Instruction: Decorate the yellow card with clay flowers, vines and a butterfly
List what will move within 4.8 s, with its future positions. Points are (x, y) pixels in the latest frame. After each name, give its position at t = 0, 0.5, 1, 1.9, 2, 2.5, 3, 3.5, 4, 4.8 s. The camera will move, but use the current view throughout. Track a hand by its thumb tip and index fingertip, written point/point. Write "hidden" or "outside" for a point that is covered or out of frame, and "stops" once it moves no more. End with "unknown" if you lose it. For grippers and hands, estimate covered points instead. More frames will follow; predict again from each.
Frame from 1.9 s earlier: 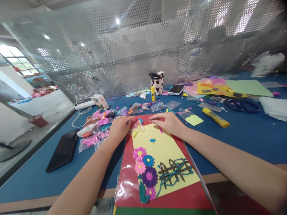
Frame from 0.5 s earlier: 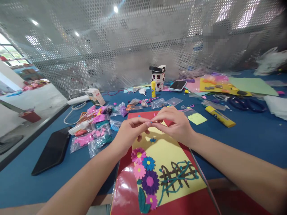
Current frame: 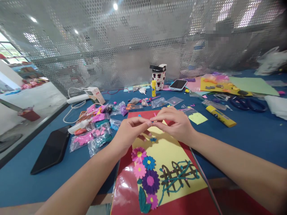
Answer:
left hand: (153, 123)/(152, 125) (152, 122)/(152, 120) (151, 123)/(150, 116) (152, 126)/(151, 123) (151, 125)/(151, 122) (152, 122)/(155, 125) (153, 122)/(155, 124) (152, 126)/(151, 123) (152, 125)/(152, 123) (152, 126)/(153, 126)

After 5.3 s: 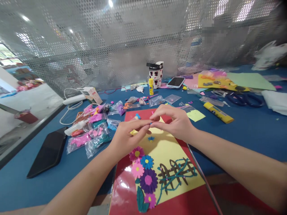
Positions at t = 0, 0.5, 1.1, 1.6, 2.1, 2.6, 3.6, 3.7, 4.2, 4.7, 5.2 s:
small blue clay piece: (150, 124) (146, 121) (146, 120) (143, 118) (147, 123) (149, 121) (149, 123) (149, 123) (149, 123) (149, 122) (150, 121)
left hand: (149, 126)/(155, 124) (146, 119)/(145, 122) (146, 117)/(147, 122) (144, 117)/(147, 111) (148, 119)/(149, 108) (151, 122)/(149, 118) (152, 121)/(156, 125) (151, 121)/(154, 124) (151, 121)/(152, 125) (151, 121)/(150, 124) (153, 125)/(150, 119)
right hand: (150, 125)/(151, 122) (153, 119)/(150, 118) (153, 119)/(150, 120) (156, 116)/(150, 118) (149, 123)/(148, 121) (152, 120)/(151, 121) (151, 124)/(148, 123) (151, 124)/(148, 120) (150, 123)/(147, 123) (149, 124)/(147, 121) (152, 121)/(149, 121)

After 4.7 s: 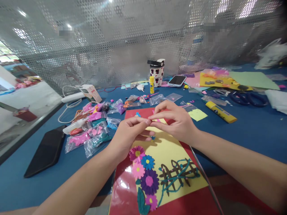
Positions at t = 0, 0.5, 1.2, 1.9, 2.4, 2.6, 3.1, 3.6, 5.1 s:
small blue clay piece: (150, 121) (151, 120) (151, 121) (151, 121) (151, 122) (151, 122) (151, 120) (151, 120) (153, 129)
left hand: (152, 120)/(151, 123) (154, 125)/(152, 118) (150, 122)/(149, 120) (153, 123)/(152, 118) (149, 123)/(149, 122) (150, 124)/(150, 121) (152, 121)/(152, 123) (151, 120)/(152, 123) (143, 114)/(147, 122)
right hand: (151, 123)/(149, 120) (153, 120)/(151, 120) (153, 121)/(153, 121) (153, 121)/(152, 121) (152, 123)/(151, 120) (153, 122)/(153, 122) (154, 120)/(154, 122) (158, 116)/(150, 118) (153, 127)/(152, 129)

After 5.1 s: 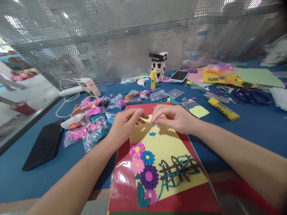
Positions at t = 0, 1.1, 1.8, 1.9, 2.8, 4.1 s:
small blue clay piece: (153, 125) (152, 133) (150, 131) (150, 133) (151, 133) (152, 135)
left hand: (144, 109)/(147, 118) (146, 119)/(150, 118) (146, 121)/(150, 120) (144, 122)/(151, 121) (149, 129)/(154, 124) (134, 113)/(137, 108)
right hand: (154, 122)/(152, 125) (153, 132)/(151, 135) (154, 129)/(150, 132) (154, 128)/(150, 132) (156, 132)/(153, 136) (155, 117)/(151, 118)

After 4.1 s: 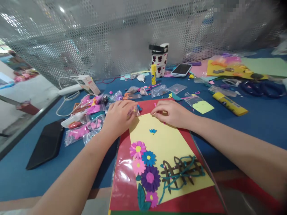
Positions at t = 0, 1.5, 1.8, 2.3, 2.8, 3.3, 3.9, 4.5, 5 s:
small blue clay piece: hidden hidden (145, 112) (150, 112) (151, 113) (150, 117) (151, 117) (152, 118) (146, 111)
left hand: (134, 111)/(137, 105) (136, 111)/(135, 113) (144, 113)/(144, 111) (150, 114)/(149, 114) (149, 115)/(145, 112) (149, 118)/(148, 116) (148, 119)/(148, 117) (154, 119)/(155, 117) (145, 109)/(146, 109)
right hand: (155, 114)/(151, 115) (154, 112)/(150, 114) (151, 111)/(147, 112) (152, 111)/(150, 113) (153, 113)/(152, 114) (151, 117)/(151, 116) (153, 117)/(153, 117) (153, 116)/(154, 116) (155, 111)/(151, 107)

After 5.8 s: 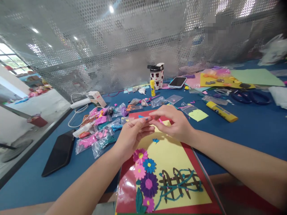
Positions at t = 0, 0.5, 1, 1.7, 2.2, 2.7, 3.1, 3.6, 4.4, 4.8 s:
small blue clay piece: (147, 119) (150, 122) (150, 122) (152, 124) (150, 123) (151, 122) (151, 122) (151, 123) (153, 122) (152, 124)
left hand: (146, 118)/(151, 119) (151, 120)/(155, 125) (152, 122)/(157, 124) (152, 123)/(153, 126) (152, 123)/(152, 125) (153, 124)/(154, 122) (153, 123)/(153, 121) (152, 123)/(152, 124) (154, 126)/(152, 118) (152, 126)/(153, 124)
right hand: (153, 122)/(149, 118) (151, 122)/(148, 121) (152, 123)/(149, 121) (151, 124)/(147, 120) (152, 124)/(148, 123) (153, 122)/(150, 121) (153, 122)/(151, 121) (152, 124)/(150, 123) (154, 122)/(154, 122) (153, 125)/(152, 124)

